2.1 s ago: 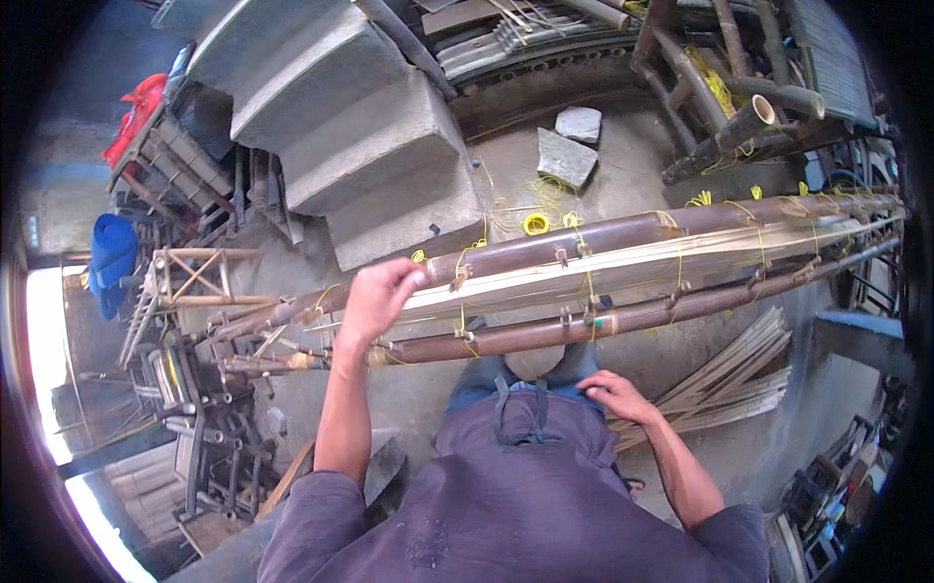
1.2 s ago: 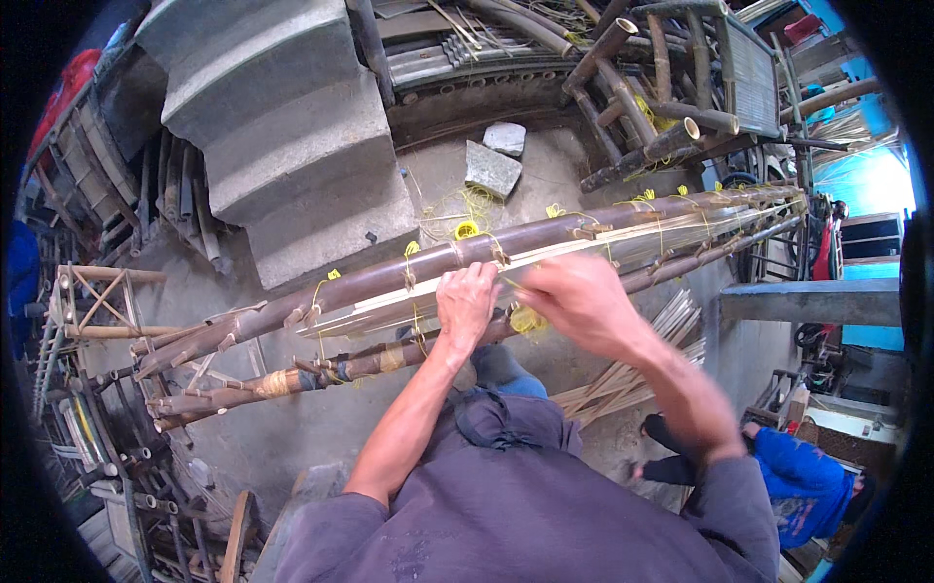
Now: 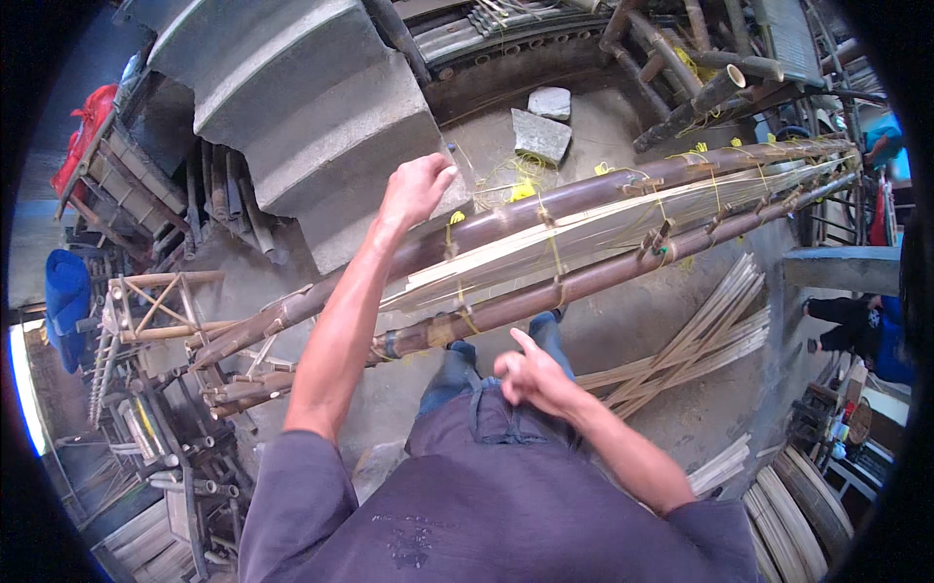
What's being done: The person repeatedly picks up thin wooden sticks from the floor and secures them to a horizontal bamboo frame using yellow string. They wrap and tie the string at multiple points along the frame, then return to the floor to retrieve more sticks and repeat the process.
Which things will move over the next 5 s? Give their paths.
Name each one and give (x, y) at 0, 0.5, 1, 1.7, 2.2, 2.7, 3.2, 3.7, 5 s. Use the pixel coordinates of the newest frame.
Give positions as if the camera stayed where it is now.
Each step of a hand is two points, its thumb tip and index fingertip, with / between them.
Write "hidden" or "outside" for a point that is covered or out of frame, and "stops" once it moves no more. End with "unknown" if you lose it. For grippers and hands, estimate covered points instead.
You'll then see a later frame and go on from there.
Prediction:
yellow string bundle: hidden (308, 149) (446, 222) hidden hidden hidden hidden hidden hidden
yellow string bundle: hidden hidden hidden (375, 398) (210, 329) (354, 249) (389, 237) hidden hidden
left hand: (458, 171)/(452, 171) (460, 271)/(452, 269) (456, 268)/(455, 274) (353, 318)/(358, 305) (373, 300)/(373, 296) (363, 317)/(363, 311) (365, 228)/(371, 233) (287, 281)/(297, 281) (610, 257)/(631, 229)
right hand: (504, 371)/(503, 334) (363, 176)/(388, 179) (422, 360)/(437, 358) (383, 390)/(386, 388) (239, 335)/(226, 324) (367, 389)/(378, 387) (401, 316)/(397, 316) (488, 329)/(484, 321) (609, 410)/(605, 412)

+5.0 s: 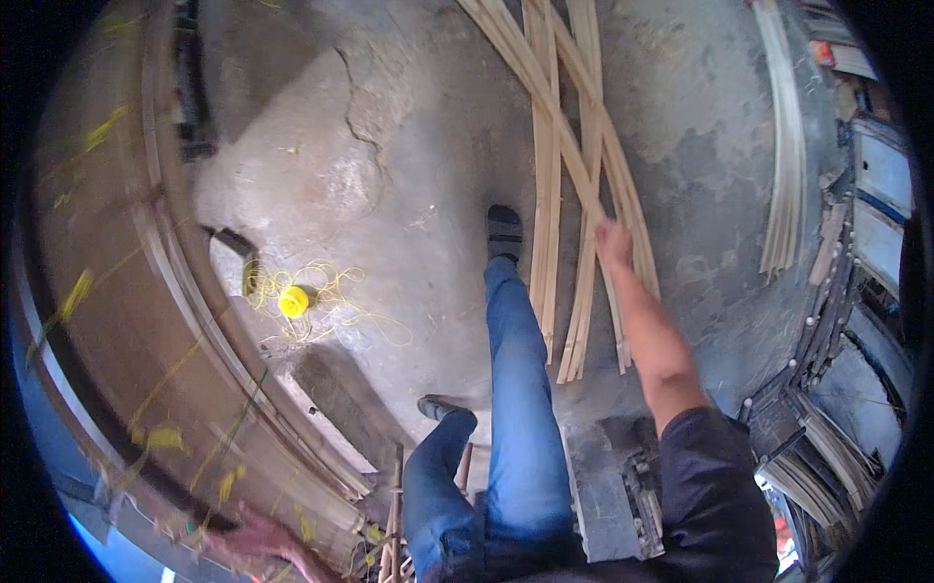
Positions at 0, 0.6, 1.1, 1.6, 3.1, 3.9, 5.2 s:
long thin bamboo strip: (552, 109) (558, 114) (569, 115) (492, 24) hidden hidden hidden
left hand: (236, 500)/(201, 521) (232, 505)/(198, 525) (265, 472)/(231, 481) (484, 441)/(455, 407) (121, 510)/(113, 500) unknown
right hand: (600, 229)/(601, 233) (604, 245)/(604, 249) (586, 164)/(595, 163) (539, 229)/(553, 229) (543, 123)/(551, 115) outside unknown

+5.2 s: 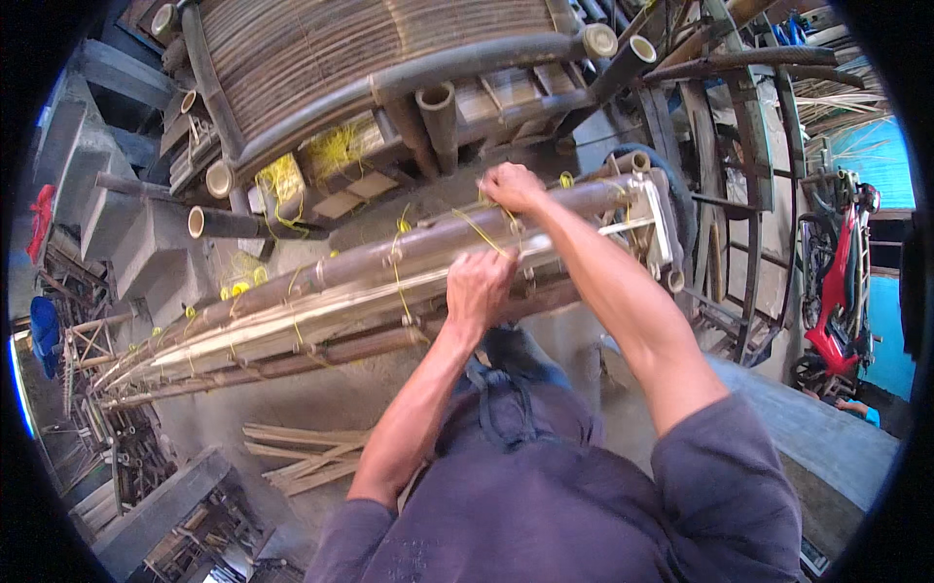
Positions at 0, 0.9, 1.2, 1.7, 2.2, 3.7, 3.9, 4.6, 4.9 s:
long thin bamboo strip: (394, 293) (439, 271) (406, 293) (403, 294) (311, 322) (311, 322) (311, 322) (271, 329) (263, 338)
yellow string bundle: hidden hidden (814, 353) (558, 54) (547, 128) hidden hidden hidden hidden
yellow string bundle: hidden hidden hidden hidden hidden (410, 166) (358, 196) (358, 196) hidden
yellow string bundle: hidden hidden hidden hidden hidden hidden hidden (255, 262) (290, 270)
left hand: (515, 269)/(510, 261) (516, 168)/(495, 173) (599, 243)/(589, 222) (598, 231)/(594, 225) (569, 142)/(572, 159) (388, 200)/(386, 215) (346, 193)/(342, 193) (310, 333)/(307, 330) (303, 333)/(301, 333)
right hand: (467, 162)/(474, 179) (583, 338)/(586, 322) (750, 265)/(746, 265) (583, 150)/(592, 173) (582, 335)/(574, 318) (394, 384)/(399, 382) (385, 410)/(383, 392) (272, 263)/(295, 249) (288, 383)/(302, 383)

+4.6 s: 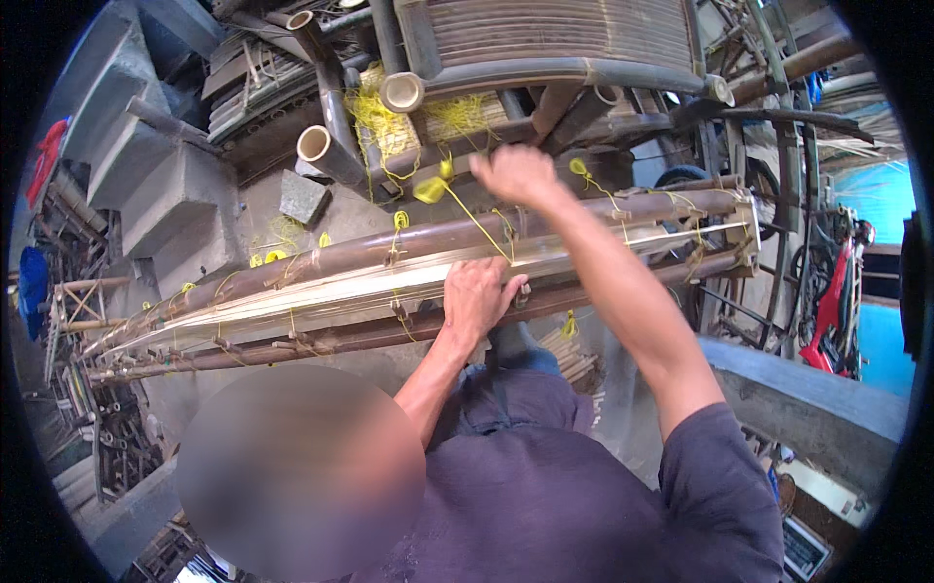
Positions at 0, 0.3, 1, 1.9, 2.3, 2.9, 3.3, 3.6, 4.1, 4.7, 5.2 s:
long thin bamboo strip: (401, 275) (398, 282) (364, 286) (346, 289) (374, 281) (289, 303) (304, 294) (305, 300) (279, 302) (327, 290) (348, 294)
yellow string bundle: (432, 187) (482, 204) (482, 204) (482, 204) hidden hidden hidden hidden hidden hidden hidden
yellow string bundle: hidden (477, 400) (497, 327) (497, 327) (497, 327) hidden hidden hidden hidden hidden hidden
yellow string bundle: hidden hidden hidden (364, 408) (361, 394) (366, 379) (369, 367) (372, 358) hidden hidden hidden
yellow string bundle: hidden hidden hidden hidden hidden (350, 443) (315, 241) (333, 247) (333, 247) hidden hidden
yellow string bundle: hidden hidden hidden hidden hidden (270, 258) (276, 338) (284, 389) (326, 376) stops
yellow string bundle: hidden hidden hidden hidden hidden hidden hidden hidden hidden (220, 277) (227, 227)
left hand: (514, 272)/(506, 269) (503, 272)/(492, 273) (414, 192)/(412, 195) (390, 295)/(386, 297) (411, 197)/(407, 213) (286, 318)/(286, 306) (308, 311)/(305, 310) (289, 303)/(292, 310) (253, 225)/(260, 218) (238, 325)/(240, 321) (219, 259)/(229, 275)
right hand: (476, 189)/(492, 184) (485, 326)/(494, 329) (434, 384)/(429, 356) (374, 364)/(386, 362) (376, 378)/(385, 374) (245, 355)/(251, 352) (293, 236)/(308, 241) (285, 384)/(297, 382) (268, 411)/(272, 379) (214, 271)/(228, 252) (237, 385)/(235, 377)

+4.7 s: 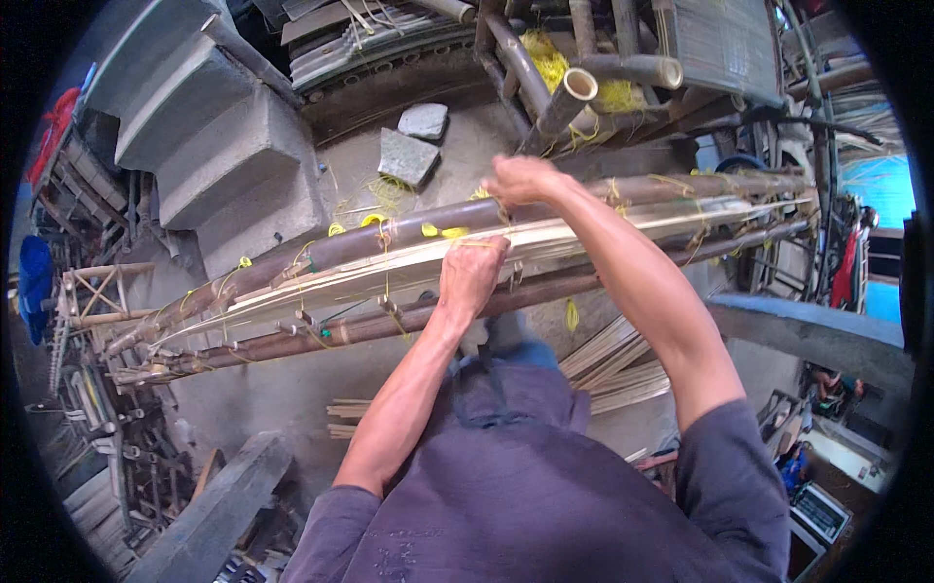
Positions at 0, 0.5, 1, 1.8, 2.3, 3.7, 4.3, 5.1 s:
long thin bamboo strip: (525, 233) (508, 247) (508, 247) (506, 239) (506, 240) (504, 237) (406, 259) (347, 271)
yellow string bundle: (483, 191) (510, 130) (478, 192) (478, 192) hidden hidden hidden hidden
yellow string bundle: hidden hidden hidden hidden hidden (456, 321) (337, 428) (539, 397)
left hand: (503, 253)/(502, 249) (500, 165)/(496, 190) (389, 181)/(388, 175) (377, 280)/(381, 270) (380, 275)/(378, 269) (275, 313)/(280, 296) (294, 311)/(294, 298) (282, 313)/(282, 300)
right hand: (482, 181)/(491, 163) (463, 343)/(456, 333) (403, 358)/(402, 341) (403, 335)/(406, 311) (307, 256)/(312, 247) (472, 453)/(472, 455) (328, 381)/(346, 375) (462, 439)/(468, 421)

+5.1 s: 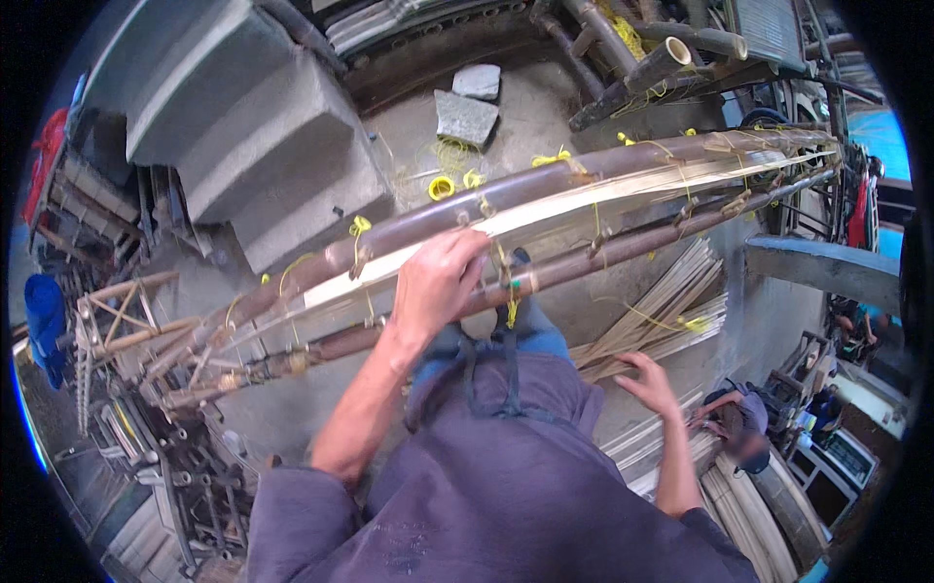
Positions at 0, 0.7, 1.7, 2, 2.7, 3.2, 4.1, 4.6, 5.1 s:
long thin bamboo strip: (584, 197) (608, 185) (600, 191) (600, 191) (571, 199) (523, 212) (518, 223) (507, 216) (507, 216)
yellow string bundle: (512, 306) (345, 237) (524, 137) (518, 168) hidden hidden hidden hidden hidden
yellow string bundle: hidden hidden (456, 312) (498, 346) hidden hidden hidden hidden hidden
yellow string bundle: hidden hidden hidden hidden (330, 173) (407, 185) hidden hidden hidden
yellow string bundle: hidden hidden hidden hidden (336, 229) (357, 393) (380, 371) (396, 356) (396, 356)
yellow string bundle: hidden hidden hidden hidden hidden hidden (349, 191) (244, 213) hidden
left hand: (479, 252)/(482, 235) (489, 230)/(486, 224) (491, 149)/(488, 171) (377, 165)/(376, 161) (382, 277)/(377, 276) (364, 188)/(363, 212) (309, 311)/(309, 310) (281, 234)/(293, 250) (231, 353)/(232, 341)
right hand: (626, 376)/(628, 358) (389, 180)/(384, 171) (466, 332)/(480, 329) (424, 371)/(436, 341) (355, 195)/(371, 193) (372, 376)/(383, 372) (299, 244)/(330, 236) (320, 398)/(329, 397) (283, 391)/(290, 371)

